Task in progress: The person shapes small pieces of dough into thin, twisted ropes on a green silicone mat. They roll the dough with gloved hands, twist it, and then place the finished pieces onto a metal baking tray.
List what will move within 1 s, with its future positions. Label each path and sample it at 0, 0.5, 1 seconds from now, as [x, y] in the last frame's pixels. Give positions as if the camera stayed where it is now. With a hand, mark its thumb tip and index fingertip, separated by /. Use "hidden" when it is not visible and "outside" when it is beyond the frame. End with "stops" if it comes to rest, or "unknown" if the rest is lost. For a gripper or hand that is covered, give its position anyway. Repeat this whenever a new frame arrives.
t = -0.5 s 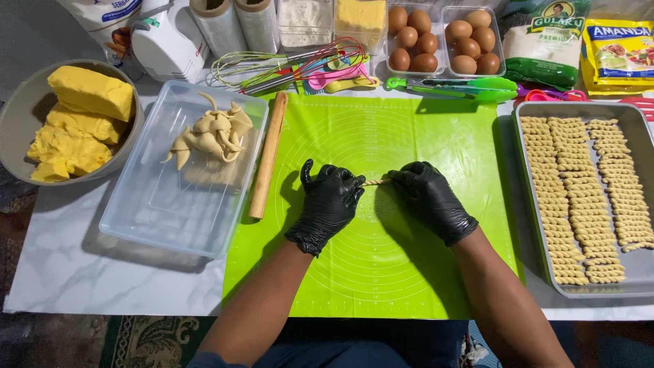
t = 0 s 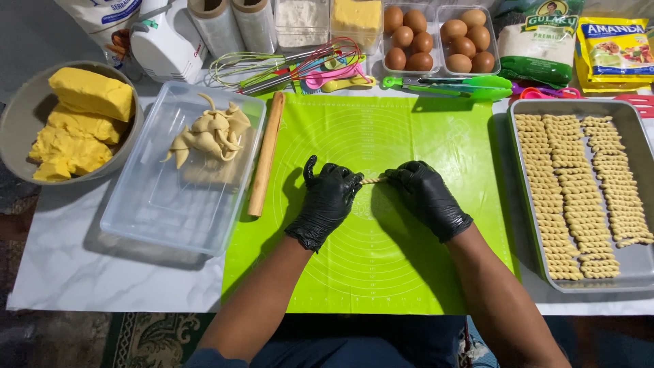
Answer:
twisted dough rope: [373, 181] [414, 186] [564, 217]
left hand: [357, 184]/[359, 183] [395, 191]/[402, 172] [534, 222]/[541, 209]
right hand: [389, 182]/[387, 178] [434, 186]/[432, 183] [592, 220]/[590, 216]

